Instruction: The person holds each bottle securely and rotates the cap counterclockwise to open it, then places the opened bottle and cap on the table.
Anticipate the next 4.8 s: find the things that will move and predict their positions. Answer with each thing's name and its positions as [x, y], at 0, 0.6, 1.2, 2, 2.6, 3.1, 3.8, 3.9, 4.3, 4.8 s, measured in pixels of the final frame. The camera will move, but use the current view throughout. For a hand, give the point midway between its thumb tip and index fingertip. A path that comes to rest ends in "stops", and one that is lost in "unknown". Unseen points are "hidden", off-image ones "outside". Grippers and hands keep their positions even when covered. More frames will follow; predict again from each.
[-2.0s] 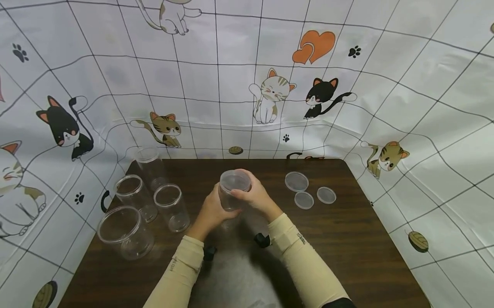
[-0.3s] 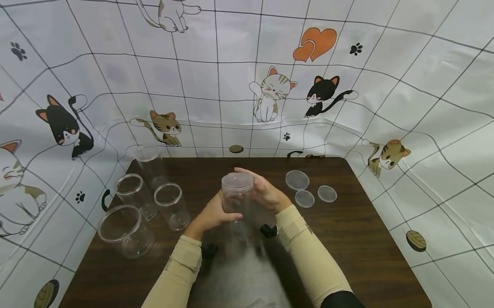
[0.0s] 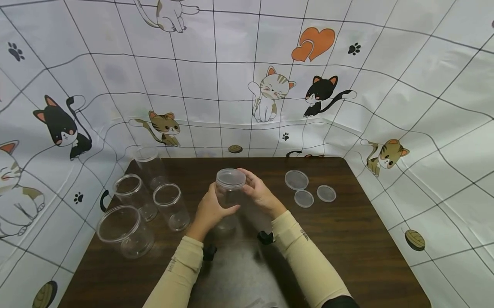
clear plastic jar: [229, 199] [236, 209] [229, 202] [236, 214] [231, 200] [235, 210] [231, 199] [228, 195] [232, 202] [237, 209]
round translucent lid: [231, 178] [237, 188] [229, 181] [238, 192] [235, 179] [238, 189] [233, 179] [230, 176] [235, 182] [237, 185]
left hand: [228, 194] [238, 206] [228, 197] [238, 210] [229, 193] [237, 207] [230, 194] [228, 192] [234, 198] [238, 205]
right hand: [238, 176] [235, 186] [237, 180] [235, 190] [232, 178] [235, 188] [238, 179] [235, 178] [233, 182] [238, 180]

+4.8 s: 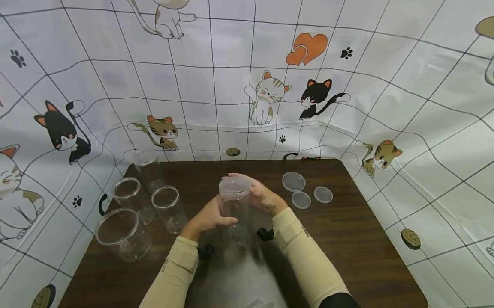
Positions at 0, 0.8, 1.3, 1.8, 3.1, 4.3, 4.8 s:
clear plastic jar: [235, 210] [232, 209] [234, 209] [229, 198] [228, 203] [221, 200] [229, 210]
round translucent lid: [235, 186] [233, 186] [234, 186] [235, 182] [230, 184] [222, 180] [230, 190]
left hand: [236, 205] [232, 204] [234, 203] [227, 196] [226, 198] [219, 194] [229, 204]
right hand: [236, 181] [231, 184] [239, 178] [230, 179] [226, 182] [227, 183] [226, 190]

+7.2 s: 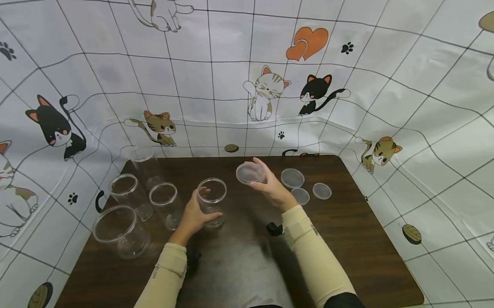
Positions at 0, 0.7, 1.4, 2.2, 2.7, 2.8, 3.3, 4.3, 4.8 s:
round translucent lid: [250, 174] [302, 172] [321, 209] stops
tall clear plastic jar: [148, 170] [148, 170] [148, 170] [148, 170] [148, 170] [148, 170] [148, 167] [148, 135] [205, 153]
round translucent lid: [142, 154] [142, 154] [142, 154] [142, 154] hidden hidden hidden [145, 113] [206, 131]
left hand: [211, 200] [205, 205] [206, 203] [201, 183] [152, 141] [148, 142] [142, 146] [146, 112] [208, 134]
right hand: [249, 170] [297, 169] [317, 209] [318, 210] [318, 210] [318, 210] [318, 212] [318, 208] [280, 173]

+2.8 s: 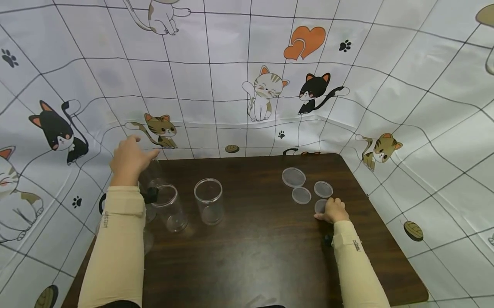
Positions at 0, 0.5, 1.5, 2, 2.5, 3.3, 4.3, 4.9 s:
tall clear plastic jar: [152, 172] [149, 169] [149, 138] [205, 154] [251, 183] [252, 197] [247, 202] [244, 198]
round translucent lid: hidden hidden [145, 115] [205, 132] [258, 172] [259, 178] [251, 180] [249, 180]
left hand: [148, 144] [143, 149] [146, 115] [207, 134] [253, 173] [250, 193] [248, 204] [244, 200]
right hand: [319, 208] [319, 210] [319, 207] [280, 172] [256, 173] [254, 175] [253, 177] [245, 178]

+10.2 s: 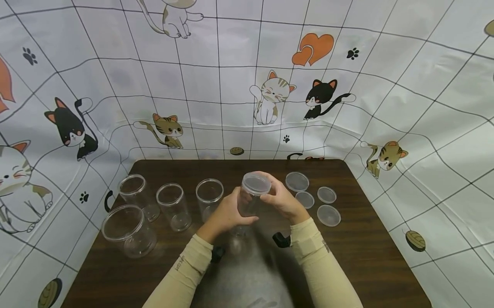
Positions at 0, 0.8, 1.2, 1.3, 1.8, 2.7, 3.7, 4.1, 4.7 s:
tall clear plastic jar: [249, 204] [247, 203] [247, 204] [247, 204] [248, 204] [248, 204] [200, 232] [182, 233] hidden
round translucent lid: [256, 183] [253, 180] [253, 182] [253, 181] [252, 182] [254, 183] [274, 185] [276, 194] hidden
left hand: [251, 206] [249, 204] [249, 205] [249, 205] [249, 205] [249, 204] [201, 232] [185, 234] unknown
right hand: [253, 183] [258, 179] [255, 174] [257, 174] [254, 177] [252, 182] [271, 185] [271, 193] unknown

